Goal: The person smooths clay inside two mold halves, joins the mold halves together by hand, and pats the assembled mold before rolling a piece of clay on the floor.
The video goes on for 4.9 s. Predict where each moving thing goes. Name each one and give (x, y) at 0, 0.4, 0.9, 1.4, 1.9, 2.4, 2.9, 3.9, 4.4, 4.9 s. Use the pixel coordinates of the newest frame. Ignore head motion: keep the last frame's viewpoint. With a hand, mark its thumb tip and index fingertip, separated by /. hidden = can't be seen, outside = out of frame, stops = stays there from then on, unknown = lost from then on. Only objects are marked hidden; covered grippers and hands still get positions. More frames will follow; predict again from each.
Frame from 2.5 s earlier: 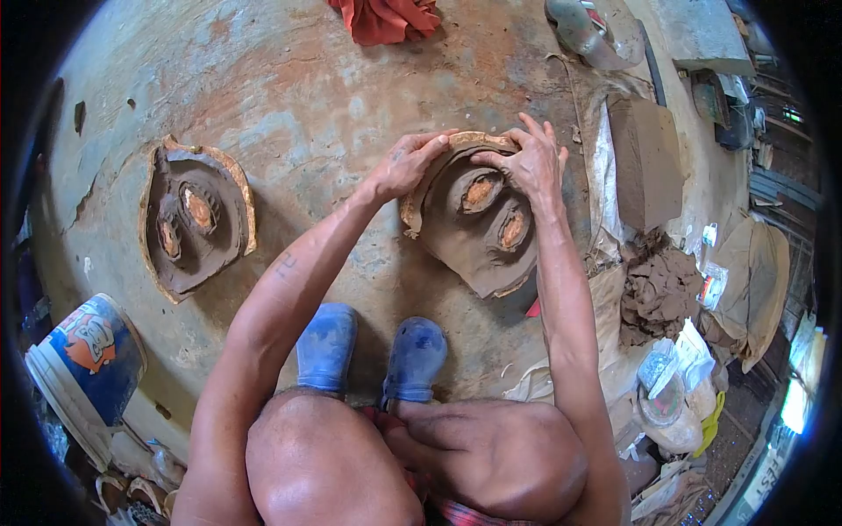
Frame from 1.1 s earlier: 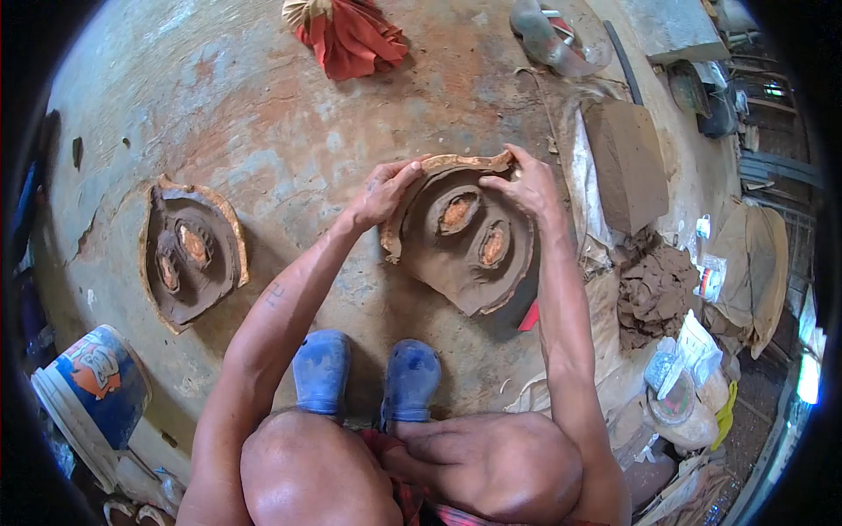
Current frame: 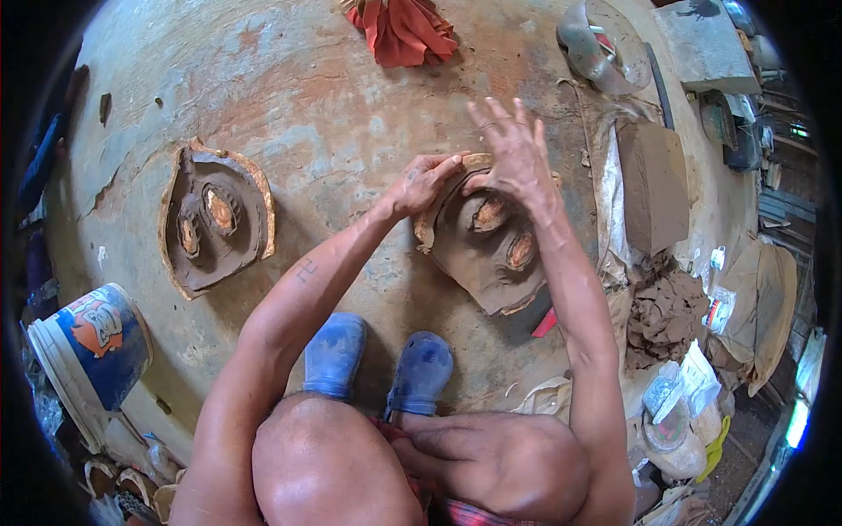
left hand: (461, 157)/(472, 165) (459, 160)/(471, 162) (461, 158)/(472, 158) (445, 164)/(460, 161) (446, 166)/(460, 165) (445, 164)/(460, 163) (445, 164)/(456, 162) (447, 165)/(459, 164) (434, 180)/(443, 170) (477, 185)/(458, 172)
right hand: (470, 190)/(471, 104) (475, 191)/(501, 106) (492, 175)/(535, 117) (450, 221)/(462, 197) (444, 221)/(467, 185) (441, 247)/(459, 199) (432, 290)/(447, 232) (449, 306)/(455, 237) (491, 319)/(508, 279) (465, 404)/(487, 376)

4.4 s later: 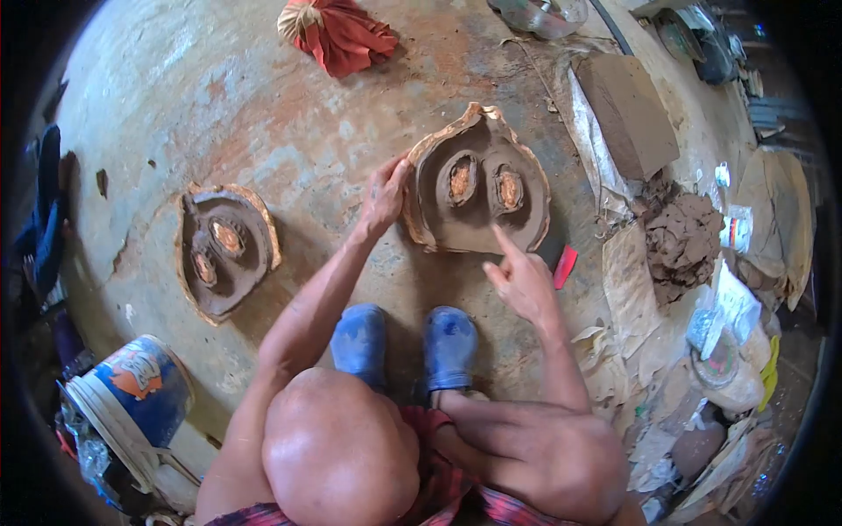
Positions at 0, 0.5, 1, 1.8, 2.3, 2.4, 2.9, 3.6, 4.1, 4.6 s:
clay-lined mold half: (476, 184) (479, 186) (480, 189) (478, 187) (478, 187) (477, 185) (496, 186) stops
small roll of clay: hidden hidden hidden hidden (686, 263) (688, 264) hidden hidden hidden (533, 212)
left hand: (406, 159)/(413, 150) (446, 153)/(427, 147) (453, 147)/(426, 145) (398, 139)/(416, 148) (383, 149)/(405, 154) (374, 157)/(396, 160) (566, 123)/(558, 110) (517, 97)/(539, 64) (505, 168)/(516, 80) (542, 161)/(538, 128)
right hand: (490, 270)/(498, 230) (490, 364)/(506, 332) (530, 328)/(545, 298) (687, 249)/(701, 246) (685, 255)/(691, 264) (677, 262)/(683, 269) (582, 283)/(585, 211) (495, 233)/(570, 112) (501, 237)/(552, 101) (516, 220)/(522, 200)

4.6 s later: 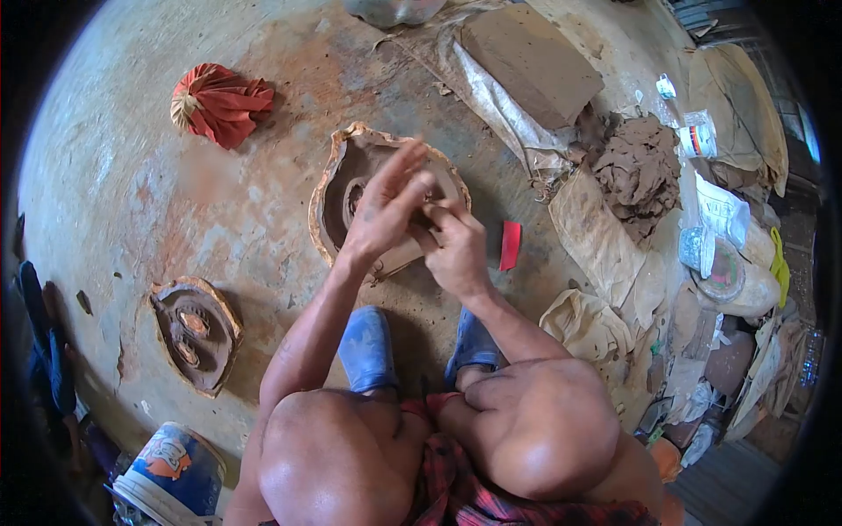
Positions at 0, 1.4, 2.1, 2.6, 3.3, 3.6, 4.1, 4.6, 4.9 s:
small roll of clay: (425, 217) (450, 191) (453, 171) hidden hidden hidden hidden hidden hidden
left hand: (410, 165)/(404, 130) (434, 189)/(436, 178) (298, 207)/(309, 197) (302, 202)/(312, 194) (312, 180)/(325, 168) (316, 180)/(321, 167) (315, 187)/(320, 177) (313, 198)/(317, 186) (311, 200)/(317, 189)
right hand: (413, 229)/(413, 208) (444, 194)/(460, 171) (433, 177)/(446, 162) (420, 167)/(445, 160) (459, 175)/(427, 163) (478, 209)/(439, 186) (465, 269)/(443, 223) (457, 275)/(447, 216) (457, 274)/(441, 216)

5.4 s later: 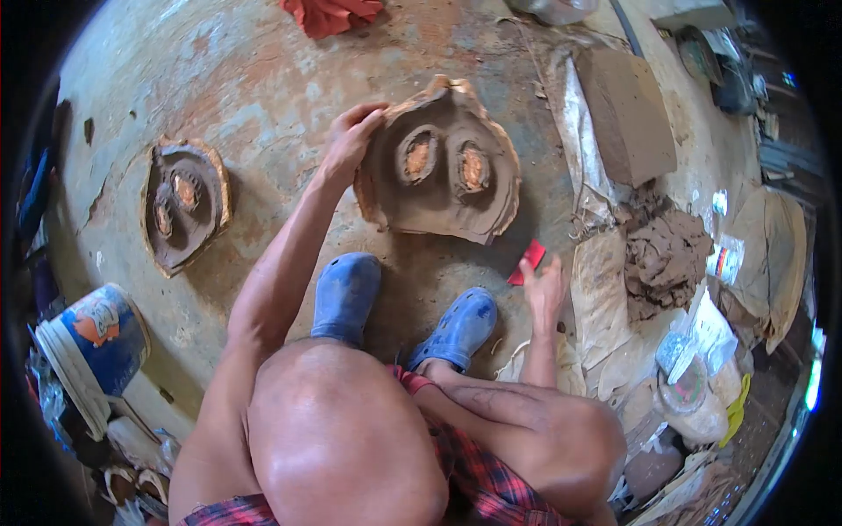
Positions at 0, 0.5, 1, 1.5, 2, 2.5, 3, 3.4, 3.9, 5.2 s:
clay-lined mold half: (438, 163) (440, 163) (429, 165) (399, 173) (421, 175) (439, 159) (454, 157) stops
flat red scraper: (528, 262) (563, 220) (334, 103) (325, 114) (348, 131) (372, 212) (445, 169) (568, 252) (535, 266) (535, 266)
thin strip of clay: hidden hidden hidden hidden hidden (387, 200) (355, 204) (310, 168) (478, 218) (584, 261)
left hand: (376, 108)/(382, 103) (395, 114)/(367, 98) (407, 126)/(391, 102) (399, 224)/(367, 199) (418, 239)/(405, 218) (418, 240)/(410, 217) (375, 248)/(365, 236) (298, 179)/(289, 187) (457, 148)/(481, 163) (586, 159)/(579, 178)
right hand: (527, 260)/(548, 255) (566, 229)/(563, 232) (459, 118)/(459, 106) (380, 114)/(391, 112) (385, 138)/(399, 134) (399, 226)/(407, 215) (466, 179)/(481, 174) (576, 266)/(580, 262) (472, 241)/(498, 163) (582, 258)/(586, 252)

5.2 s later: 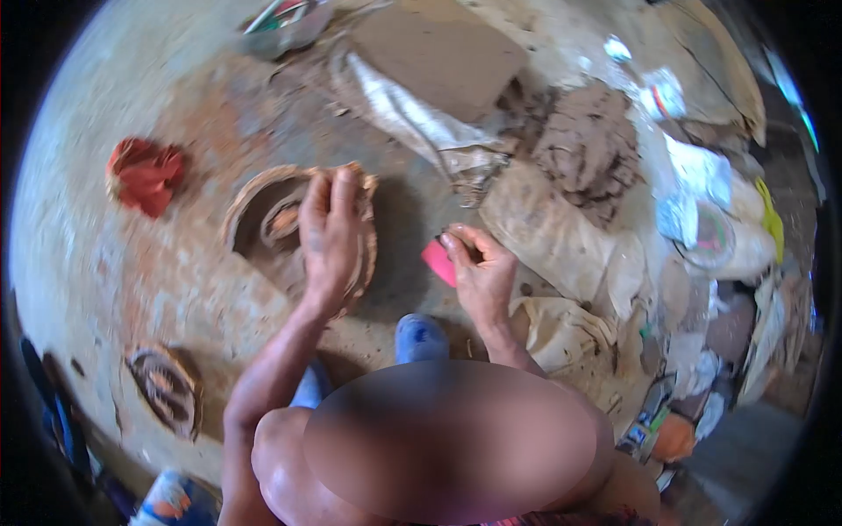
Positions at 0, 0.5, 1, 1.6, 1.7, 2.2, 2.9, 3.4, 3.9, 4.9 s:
clay-lined mold half: (296, 234) (296, 234) (296, 234) (296, 234) (296, 234) (300, 242) (237, 235) (237, 235) (252, 242) (264, 243)
thin strip of clay: (454, 241) (445, 216) (415, 215) (369, 214) (360, 214) (408, 162) (240, 263) (289, 151) (274, 170) hidden
left hand: (345, 167)/(363, 184) (441, 146)/(447, 147) (311, 162)/(361, 126) (285, 196)/(325, 122) (329, 172)/(350, 139) (239, 166)/(246, 161) (250, 269)/(257, 267) (210, 259)/(219, 262) (227, 267)/(235, 269) (226, 248)/(234, 252)
right hand: (449, 240)/(452, 230) (443, 240)/(450, 208) (340, 282)/(353, 160) (339, 263)/(371, 124) (370, 191)/(424, 101) (396, 155)/(401, 131) (253, 274)/(233, 254) (294, 163)/(285, 145) (276, 174)/(273, 165) (300, 180)/(307, 161)

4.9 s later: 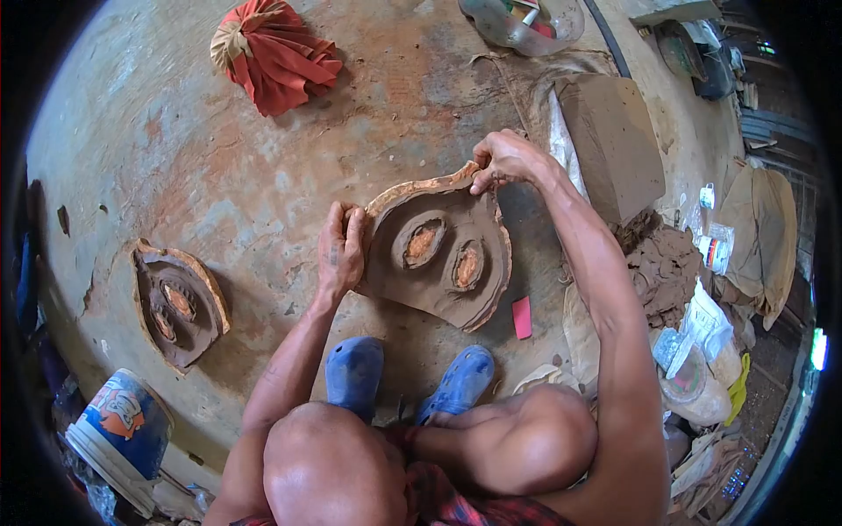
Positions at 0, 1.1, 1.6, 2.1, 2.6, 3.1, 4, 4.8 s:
right hand: (475, 193)/(484, 175) (478, 197)/(491, 178) (471, 209)/(486, 177) (471, 202)/(479, 173) (478, 192)/(485, 169) (482, 188)/(483, 170) (535, 191)/(534, 193) (482, 224)/(487, 198)

